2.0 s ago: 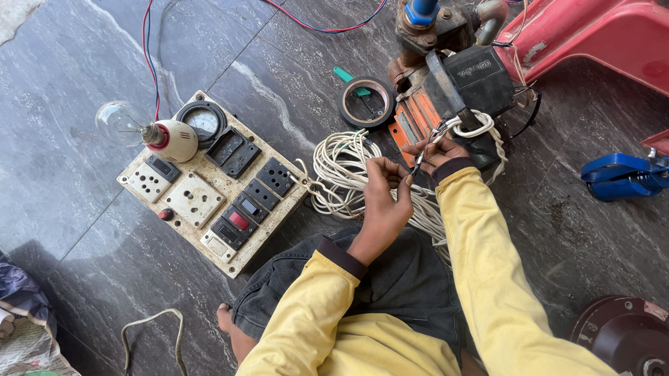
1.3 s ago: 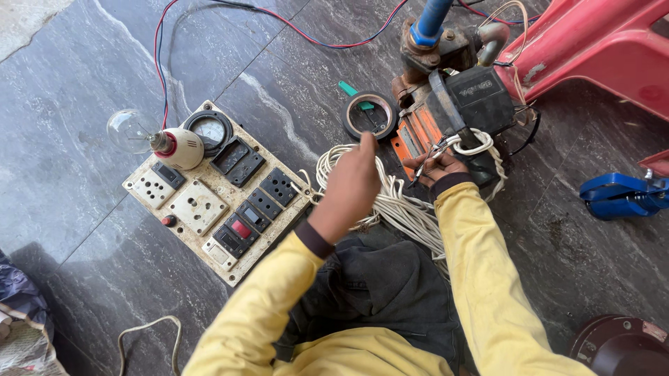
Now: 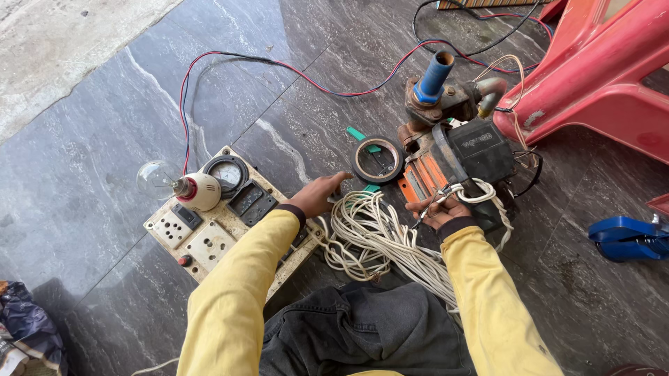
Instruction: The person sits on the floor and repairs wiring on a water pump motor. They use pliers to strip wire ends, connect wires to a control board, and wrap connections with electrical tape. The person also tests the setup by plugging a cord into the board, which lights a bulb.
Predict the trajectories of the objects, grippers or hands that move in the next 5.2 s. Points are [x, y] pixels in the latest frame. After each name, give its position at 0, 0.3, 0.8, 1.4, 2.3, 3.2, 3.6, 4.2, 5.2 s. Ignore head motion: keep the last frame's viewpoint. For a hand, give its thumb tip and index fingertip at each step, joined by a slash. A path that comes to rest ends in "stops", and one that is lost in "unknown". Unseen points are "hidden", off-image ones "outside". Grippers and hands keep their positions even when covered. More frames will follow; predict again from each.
green-handled wire stripper: [373, 151] [373, 151] [373, 151] [373, 151] [350, 165] [329, 179] [394, 356] [409, 352] [428, 353]
black electrical tape roll: [377, 160] [377, 160] [377, 160] [377, 160] [348, 171] [343, 156] stops
white pump power cord with wire ends: [441, 196] [443, 195] [446, 195] [446, 194] [449, 195] [452, 199] [453, 200] [455, 204] [438, 192]
left hand: [343, 204]/[359, 170] [366, 208]/[369, 162] [341, 217]/[375, 171] [343, 225]/[369, 175] [324, 202]/[337, 167] [311, 197]/[320, 174] outside/[369, 344] outside/[387, 333] outside/[428, 348]
right hand: [421, 204]/[429, 202] [423, 200]/[433, 201] [425, 202]/[434, 200] [423, 201]/[434, 199] [424, 203]/[436, 199] [435, 206]/[431, 204] [433, 207]/[429, 211] [436, 209]/[433, 210] [414, 196]/[416, 191]

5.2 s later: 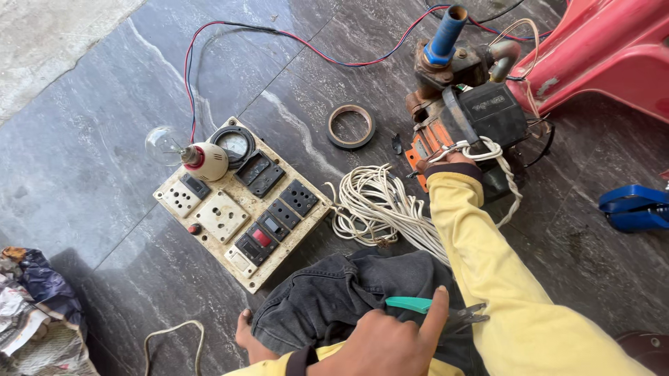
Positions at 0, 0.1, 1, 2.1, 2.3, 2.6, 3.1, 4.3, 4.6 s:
green-handled wire stripper: [434, 310] [438, 313] [408, 327] [416, 231] [418, 228] [417, 232] [421, 232] [423, 234] [418, 240]
white pump power cord with wire ends: [447, 153] [447, 153] [448, 158] [459, 160] stops
left hand: [415, 344]/[436, 294] [426, 344]/[448, 287] [416, 348]/[404, 276] [438, 240]/[392, 201] [436, 238]/[395, 201] [438, 241]/[394, 203] [441, 241]/[397, 204] [428, 234]/[410, 219] [427, 239]/[415, 222]
right hand: [422, 157]/[425, 153] [422, 157]/[424, 153] [422, 154]/[421, 153] [436, 153]/[432, 156] [439, 154]/[435, 158] [440, 155]/[436, 159] [442, 154]/[436, 159] [433, 147]/[424, 158] [437, 163]/[436, 160]

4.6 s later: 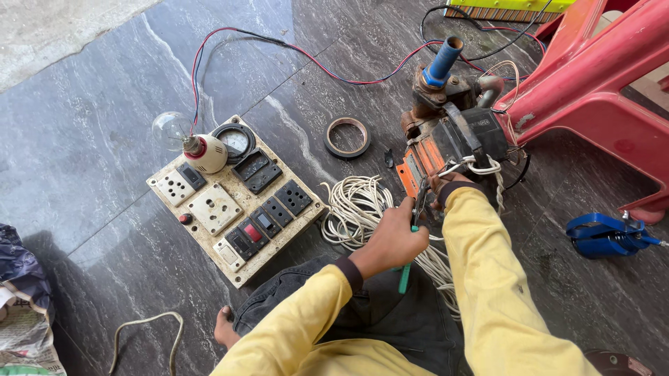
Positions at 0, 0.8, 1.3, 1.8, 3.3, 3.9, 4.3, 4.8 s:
green-handled wire stripper: [414, 227] [405, 225] [381, 182] [350, 164] stops
left hand: [421, 228]/[410, 214] [417, 230]/[389, 183] [395, 203]/[387, 158] [432, 184]/[442, 165] [429, 194]/[426, 181] [430, 203]/[423, 185] [424, 202]/[420, 189] [420, 198]/[414, 180]
right hand: [430, 169]/[429, 167] [436, 171]/[431, 174] [433, 181]/[438, 171] [440, 174]/[444, 167] [440, 190]/[446, 183] [429, 205]/[439, 195] [433, 198]/[440, 191] [421, 191]/[426, 184]

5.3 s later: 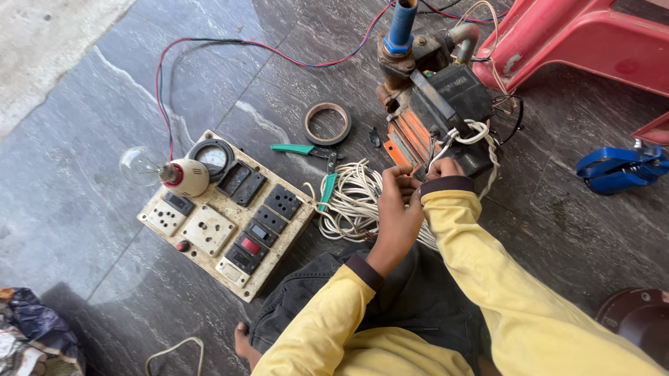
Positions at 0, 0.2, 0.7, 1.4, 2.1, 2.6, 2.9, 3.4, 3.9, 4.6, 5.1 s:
white pump power cord with wire ends: [441, 150] [442, 152] [443, 154] [443, 153] [436, 156] [433, 149] [434, 148] [430, 148] [421, 143] [423, 151] [423, 160]
left hand: [421, 189]/[408, 170] [424, 192]/[409, 171] [427, 190]/[413, 175] [429, 193]/[423, 165] [414, 201]/[416, 173] [405, 190]/[404, 170] [419, 204]/[423, 167] [415, 186]/[455, 175] [400, 183]/[391, 163] [392, 174]/[371, 166] [401, 192]/[386, 177]
right hand: [426, 176]/[431, 169] [434, 175]/[435, 173] [442, 162]/[436, 164] [436, 159]/[440, 156] [434, 163]/[431, 162] [422, 177]/[426, 165] [409, 189]/[408, 186] [403, 199]/[400, 199] [405, 162]/[403, 171] [400, 166]/[400, 178] [401, 189]/[393, 185]

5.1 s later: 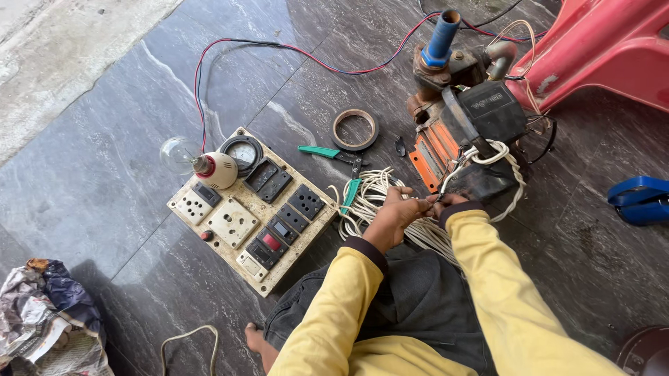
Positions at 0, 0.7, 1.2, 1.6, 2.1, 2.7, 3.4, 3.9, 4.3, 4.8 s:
white pump power cord with wire ends: [454, 172] [456, 158] [459, 156] [453, 158] [456, 162] [462, 159] [459, 161] [453, 147] stops
left hand: [429, 202]/[414, 186] [413, 209]/[435, 178] [431, 196]/[446, 186] [431, 198]/[446, 188] [435, 203]/[449, 196] [430, 200]/[442, 179] [436, 194]/[442, 166] [418, 169]/[461, 150] [420, 181]/[440, 154] [401, 184]/[416, 161]
right hand: [428, 199]/[420, 195] [426, 163]/[422, 171] [450, 152]/[455, 144] [437, 153]/[422, 154] [443, 160]/[440, 162] [422, 158]/[425, 164] [432, 170]/[425, 173] [429, 168]/[422, 175] [427, 169]/[420, 178] [426, 168]/[420, 180]

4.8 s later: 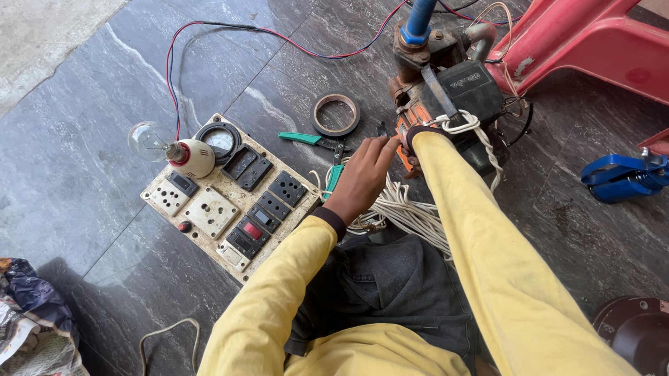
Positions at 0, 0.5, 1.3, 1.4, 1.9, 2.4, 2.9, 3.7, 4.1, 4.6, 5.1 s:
white pump power cord with wire ends: [431, 122] [435, 120] [436, 122] [436, 123] [436, 133] [438, 114] [439, 115] [436, 119] [436, 116] [444, 104] [450, 100]
left hand: [381, 161]/[395, 136] [390, 161]/[409, 129] [391, 142]/[391, 119] [393, 147]/[394, 118] [411, 150]/[412, 123] [424, 129]/[423, 89] [432, 122]/[408, 98] [427, 129]/[406, 102] [428, 126]/[415, 98] [438, 111]/[415, 82] [441, 107]/[438, 60]
right hand: [406, 146]/[400, 159] [407, 144]/[403, 159] [403, 145]/[401, 163] [404, 144]/[402, 163] [403, 150]/[399, 161] [408, 143]/[410, 130] [425, 149]/[424, 137] [422, 153]/[414, 141] [427, 142]/[451, 129] [436, 146]/[429, 132] [426, 137]/[430, 144]

